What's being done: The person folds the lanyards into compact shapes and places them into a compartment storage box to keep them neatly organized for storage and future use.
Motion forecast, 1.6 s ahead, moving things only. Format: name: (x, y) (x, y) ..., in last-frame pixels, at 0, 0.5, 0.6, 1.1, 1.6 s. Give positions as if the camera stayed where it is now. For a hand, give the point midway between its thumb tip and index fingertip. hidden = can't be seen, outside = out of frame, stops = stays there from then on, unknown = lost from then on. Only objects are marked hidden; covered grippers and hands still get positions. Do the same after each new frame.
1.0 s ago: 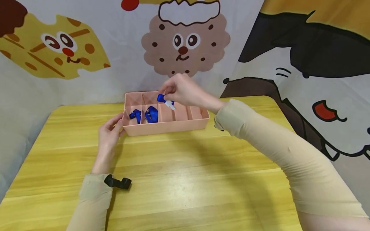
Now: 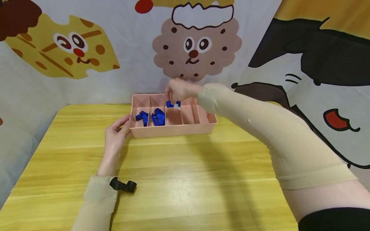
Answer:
folded blue lanyard with white clip: (173, 105) (174, 110) (173, 110) (173, 114) (174, 118)
right hand: (171, 102) (170, 107) (170, 108) (171, 111) (171, 115)

